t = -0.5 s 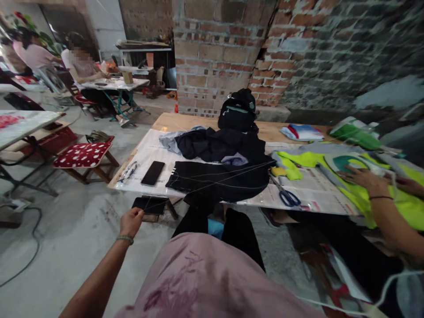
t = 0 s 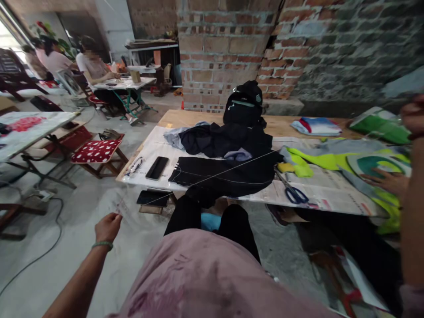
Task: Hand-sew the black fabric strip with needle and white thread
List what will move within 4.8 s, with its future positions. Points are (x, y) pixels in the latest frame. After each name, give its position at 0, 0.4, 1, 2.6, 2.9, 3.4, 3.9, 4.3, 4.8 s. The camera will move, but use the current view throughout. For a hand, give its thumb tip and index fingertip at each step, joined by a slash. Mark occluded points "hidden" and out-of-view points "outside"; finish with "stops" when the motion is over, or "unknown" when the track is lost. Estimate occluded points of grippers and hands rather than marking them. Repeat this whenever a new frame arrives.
needle with white thread: (232, 168) (249, 162) (205, 174) (227, 173) (227, 174) (226, 176) (222, 178) stops
left hand: (120, 216)/(121, 218) (142, 200)/(143, 204) (206, 193)/(206, 197) (205, 208)/(206, 214) (212, 182)/(210, 188) (217, 184)/(219, 194) (219, 189)/(218, 197) (214, 184)/(213, 188) (212, 187)/(214, 188)

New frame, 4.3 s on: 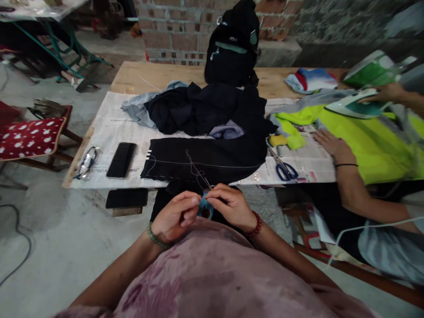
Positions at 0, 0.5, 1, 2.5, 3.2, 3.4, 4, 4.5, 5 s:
needle with white thread: (208, 184) (206, 183) (207, 188) (198, 193) (197, 194) (200, 193) (210, 187) (210, 186) (199, 194)
left hand: (199, 199)/(198, 200) (196, 193)/(199, 192) (200, 205)/(205, 207) (197, 210)/(195, 212) (188, 205)/(185, 208) (189, 205)/(186, 208) (188, 205)/(187, 201) (201, 218)/(203, 220) (188, 203)/(186, 205)
right hand: (208, 199)/(205, 200) (206, 198)/(202, 201) (209, 201)/(205, 206) (202, 206)/(200, 212) (201, 208)/(202, 216) (202, 207)/(202, 213) (211, 198)/(210, 203) (211, 197)/(209, 202) (202, 206)/(201, 213)

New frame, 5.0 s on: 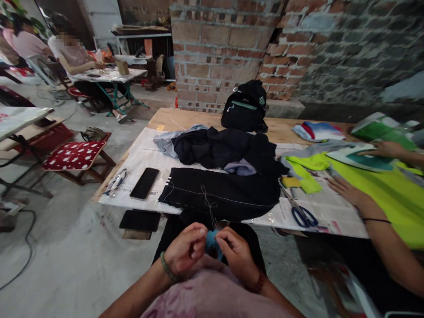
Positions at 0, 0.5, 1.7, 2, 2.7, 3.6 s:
needle with white thread: (216, 223) (211, 224) (213, 241) (215, 245) (216, 245) (217, 239)
left hand: (206, 230)/(203, 233) (210, 230)/(212, 231) (209, 262)/(213, 267) (212, 266)/(213, 269) (218, 269)/(212, 270) (213, 256)/(207, 257)
right hand: (218, 237)/(216, 245) (212, 242)/(210, 248) (214, 257)/(213, 264) (217, 261)/(216, 267) (218, 259)/(217, 264) (221, 258)/(220, 264)

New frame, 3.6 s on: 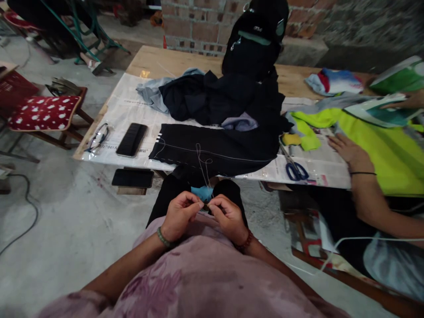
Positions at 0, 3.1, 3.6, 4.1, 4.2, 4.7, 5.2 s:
needle with white thread: (208, 190) (257, 182) (288, 144) (237, 148) (238, 148) (237, 151) (245, 148)
left hand: (203, 203)/(197, 205) (105, 226)/(99, 226) (133, 218)/(137, 216) (186, 130)/(187, 130) (193, 124)/(194, 123) (197, 132)/(198, 129) (181, 167)/(186, 167)

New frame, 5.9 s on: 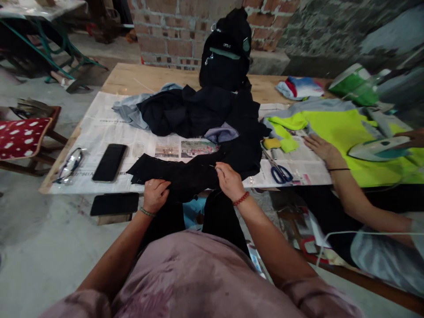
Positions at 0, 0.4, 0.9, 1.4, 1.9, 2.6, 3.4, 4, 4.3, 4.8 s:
needle with white thread: (214, 167) (211, 162) (240, 168) (244, 165) (246, 168) (248, 169) (246, 167) (219, 195) (217, 188) (216, 188)
black fabric strip: (187, 175) (187, 175) (195, 174) (199, 171) (199, 167) (200, 166) (200, 169) stops
left hand: (167, 186)/(170, 184) (167, 186)/(170, 184) (167, 181)/(172, 179) (156, 170)/(162, 160) (212, 183)/(211, 183) (213, 182)/(211, 182) (209, 183)/(214, 180) (207, 185)/(213, 183) stops
right hand: (218, 168)/(213, 167) (214, 162)/(213, 163) (244, 174)/(240, 171) (248, 171)/(244, 168) (249, 175)/(246, 170) (251, 175)/(248, 170) (249, 174)/(247, 169) (221, 199)/(216, 196) (220, 196)/(214, 190) (219, 198)/(214, 192)

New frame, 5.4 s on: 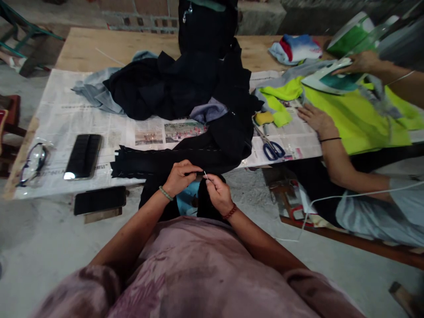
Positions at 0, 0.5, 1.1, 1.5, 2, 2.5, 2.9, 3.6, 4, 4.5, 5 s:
left hand: (195, 172)/(203, 171) (200, 172)/(202, 170) (199, 174)/(203, 172) (201, 175)/(203, 175) (198, 175)/(198, 173) (202, 175)/(203, 173) (204, 177)/(206, 176) (204, 176)/(205, 170) (203, 173)/(204, 172) (203, 173)/(205, 171) (201, 177)/(200, 169)
right hand: (208, 181)/(203, 177) (206, 180)/(203, 180) (206, 180)/(203, 179) (207, 180)/(203, 179) (208, 180)/(205, 179) (208, 182)/(204, 180) (208, 181)/(204, 180) (209, 179)/(206, 179) (207, 181)/(205, 183) (207, 180)/(205, 186) (209, 181)/(208, 183)

